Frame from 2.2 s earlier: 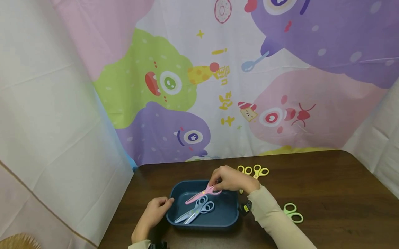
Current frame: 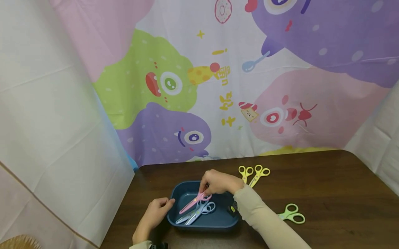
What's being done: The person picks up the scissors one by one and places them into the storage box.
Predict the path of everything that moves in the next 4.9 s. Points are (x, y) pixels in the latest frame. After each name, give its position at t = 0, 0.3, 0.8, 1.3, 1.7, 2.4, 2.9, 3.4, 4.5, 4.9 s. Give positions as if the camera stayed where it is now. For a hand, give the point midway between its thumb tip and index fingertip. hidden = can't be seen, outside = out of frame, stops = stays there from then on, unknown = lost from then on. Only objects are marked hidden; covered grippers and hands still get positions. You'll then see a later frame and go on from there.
pink scissors: (197, 199) (196, 199) (194, 200) (194, 201) (194, 202) (193, 205) stops
right hand: (200, 191) (199, 190) (197, 192) (197, 192) (196, 194) (196, 196) (197, 196) (198, 193) (202, 183) (208, 183)

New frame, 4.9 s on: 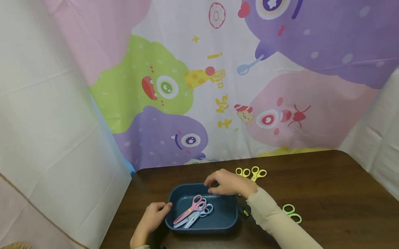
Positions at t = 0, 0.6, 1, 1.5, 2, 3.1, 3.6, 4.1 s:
right hand: (205, 185) (223, 181) (233, 181) (246, 183) (257, 185) (279, 194) (282, 200) (281, 203)

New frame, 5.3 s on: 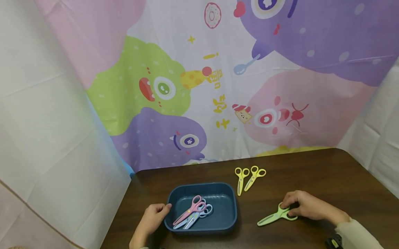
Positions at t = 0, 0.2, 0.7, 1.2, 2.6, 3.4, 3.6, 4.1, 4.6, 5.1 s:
light green scissors: (279, 214) (279, 214) (278, 215) (276, 214) (270, 203) (267, 197) (264, 195) (255, 191) (247, 189) (241, 188)
right hand: (277, 207) (277, 207) (275, 208) (275, 206) (270, 196) (267, 190) (264, 188) (255, 185) (249, 184) (243, 181)

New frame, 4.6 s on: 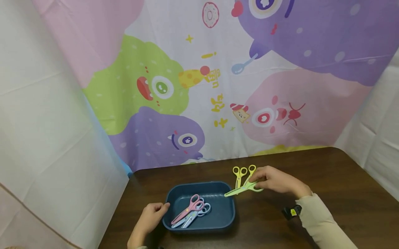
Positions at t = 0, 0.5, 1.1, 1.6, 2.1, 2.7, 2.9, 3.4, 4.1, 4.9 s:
light green scissors: (245, 188) (239, 186) (230, 184) (226, 185) (220, 187) (214, 191) (212, 192) (207, 198) (204, 200) (201, 205)
right hand: (247, 183) (241, 180) (233, 178) (229, 178) (223, 180) (218, 184) (216, 185) (211, 189) (207, 191) (203, 195)

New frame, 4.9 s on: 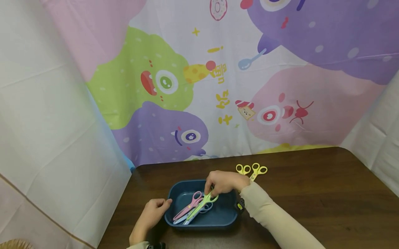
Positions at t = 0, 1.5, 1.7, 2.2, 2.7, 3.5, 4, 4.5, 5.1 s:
light green scissors: (203, 203) (203, 209) (204, 210) (204, 210) stops
right hand: (206, 193) (204, 198) (205, 200) (206, 200) (208, 198) (209, 190) (211, 187) (219, 183) (231, 173)

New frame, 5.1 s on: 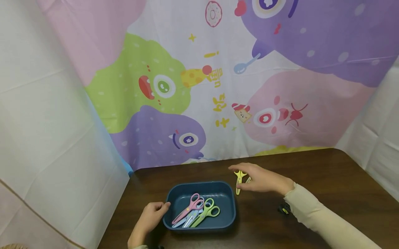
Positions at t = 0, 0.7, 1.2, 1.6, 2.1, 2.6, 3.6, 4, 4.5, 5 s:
right hand: (229, 175) (240, 171) (244, 167) (244, 166) (245, 164) (247, 163) (249, 166) (251, 169) (254, 172) (254, 173)

